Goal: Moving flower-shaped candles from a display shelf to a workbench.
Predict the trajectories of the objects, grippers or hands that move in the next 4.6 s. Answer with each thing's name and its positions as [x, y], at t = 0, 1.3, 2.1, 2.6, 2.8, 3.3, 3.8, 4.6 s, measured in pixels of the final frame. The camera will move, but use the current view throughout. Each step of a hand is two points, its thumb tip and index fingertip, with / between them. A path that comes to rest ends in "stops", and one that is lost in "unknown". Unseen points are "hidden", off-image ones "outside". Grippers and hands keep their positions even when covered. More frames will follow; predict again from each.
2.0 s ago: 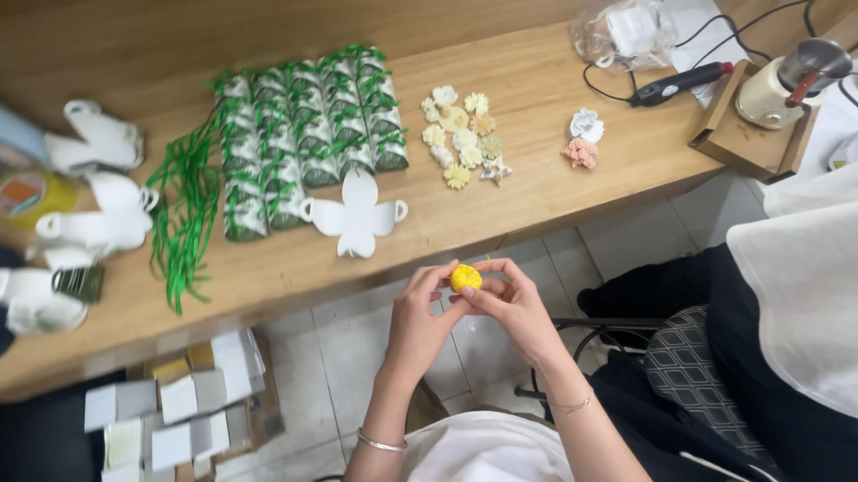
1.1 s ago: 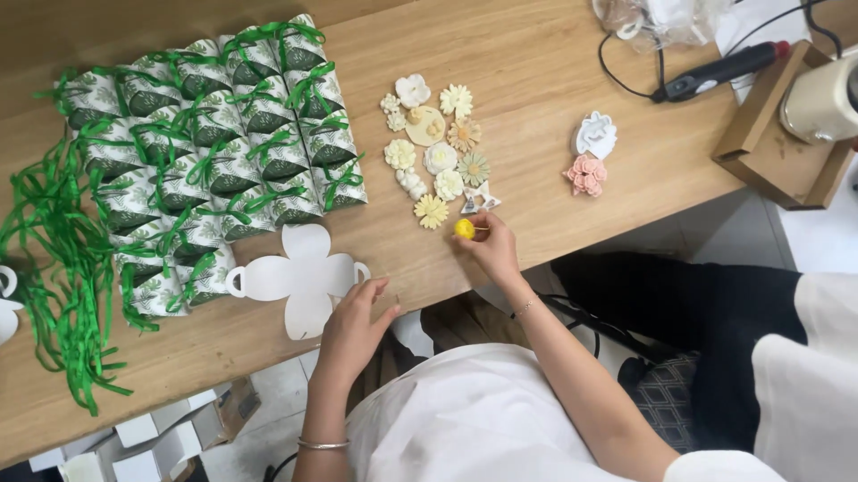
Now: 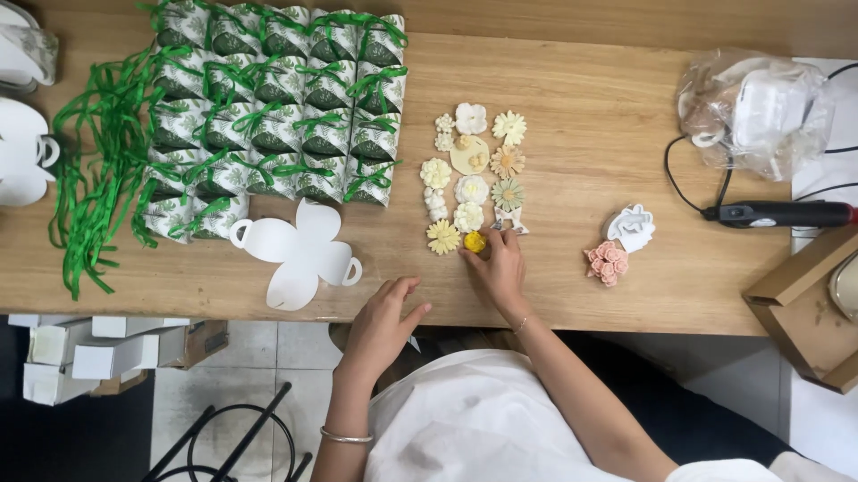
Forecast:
left hand: [427, 306]/[416, 282] outside outside outside outside outside outside outside
right hand: [461, 251]/[481, 230] outside outside outside outside unknown

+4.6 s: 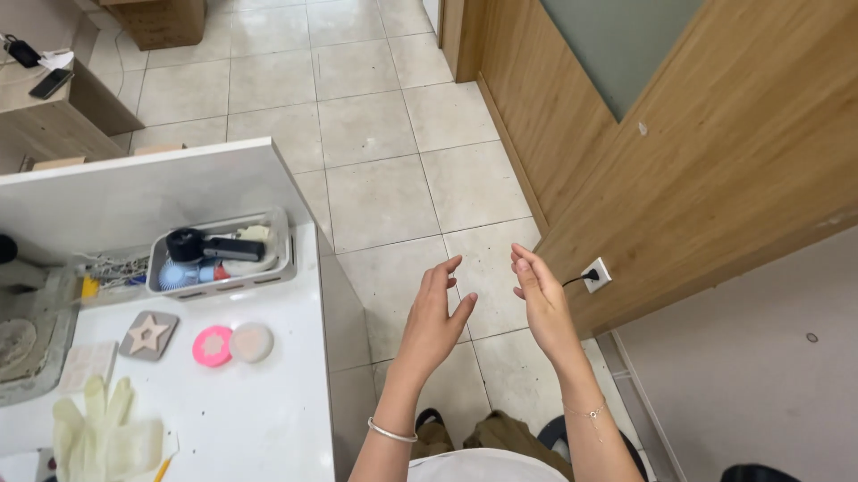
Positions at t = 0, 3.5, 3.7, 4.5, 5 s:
left hand: [477, 300]/[460, 260] outside outside outside outside

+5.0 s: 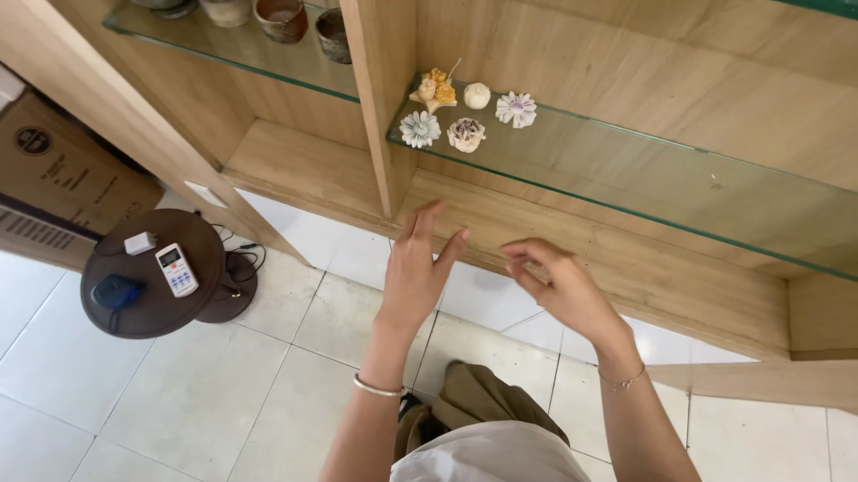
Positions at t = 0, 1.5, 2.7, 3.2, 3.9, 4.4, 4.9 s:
cream and purple peony candle: [465, 134] [465, 155] outside outside outside outside outside
left hand: [465, 233]/[441, 203] [463, 180]/[475, 139] outside outside outside outside outside
right hand: [508, 273]/[501, 255] [482, 161]/[488, 158] outside outside outside outside outside

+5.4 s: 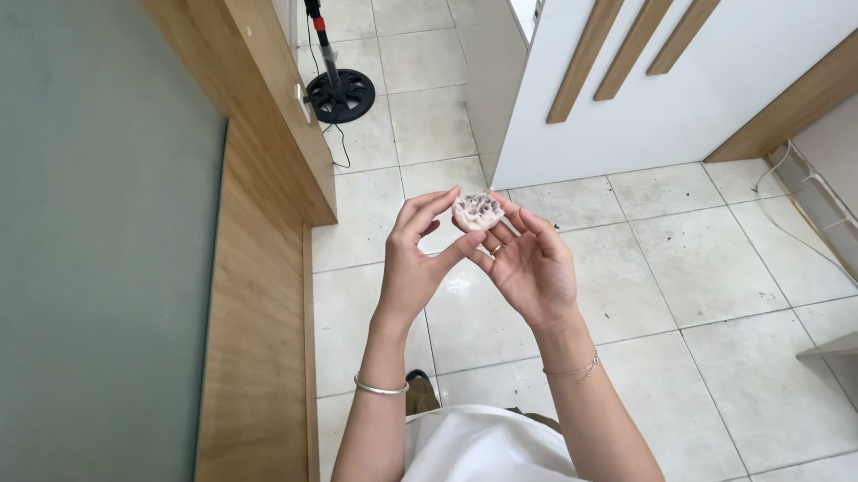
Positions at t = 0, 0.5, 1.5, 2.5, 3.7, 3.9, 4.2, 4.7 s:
cream and purple peony candle: [476, 212] [438, 42] outside outside outside outside outside outside
left hand: [480, 238]/[460, 191] [423, 51]/[413, 35] outside outside outside outside outside outside
right hand: [529, 216]/[488, 197] [479, 51]/[456, 41] outside outside outside outside outside outside

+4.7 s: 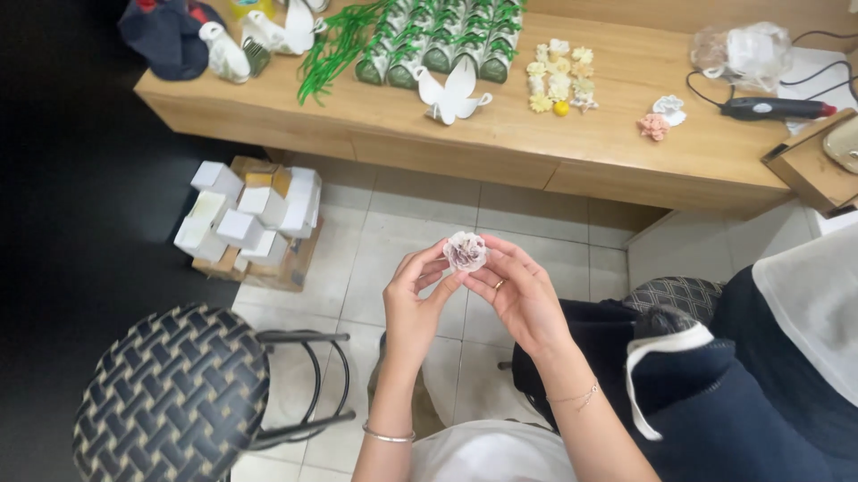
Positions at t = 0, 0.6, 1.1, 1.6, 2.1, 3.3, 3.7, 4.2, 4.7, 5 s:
cream and purple peony candle: [464, 250] [488, 129] [568, 117] [577, 139] [581, 134] [585, 101] [585, 101] hidden hidden hidden
left hand: [462, 273]/[448, 240] [475, 142]/[477, 112] [509, 105]/[509, 88] [541, 85]/[538, 80] [558, 72]/[553, 71] [513, 71]/[504, 58] [416, 92]/[388, 72] [318, 238]/[273, 241] [288, 460]/outside outside
right hand: [499, 253]/[478, 240] [512, 141]/[503, 136] [583, 119]/[577, 118] [587, 137]/[584, 140] [570, 138]/[588, 135] [543, 68]/[539, 65] [436, 85]/[423, 78] [322, 211]/[302, 210] [257, 433]/[243, 454] outside

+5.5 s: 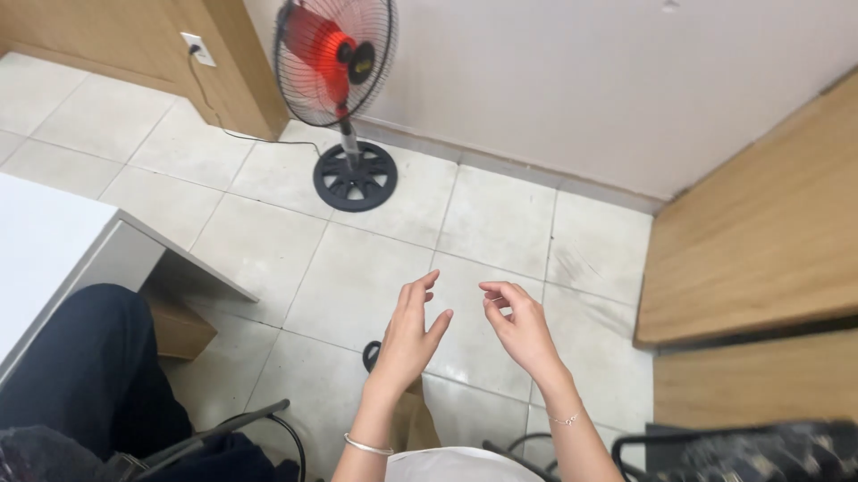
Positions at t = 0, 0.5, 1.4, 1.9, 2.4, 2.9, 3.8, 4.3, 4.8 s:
left hand: [450, 314]/[435, 271] [298, 154]/[275, 125] [105, 47]/[67, 38] outside outside outside outside outside outside
right hand: [486, 302]/[480, 287] [320, 119]/[317, 108] [125, 14]/[117, 13] outside outside outside outside outside outside

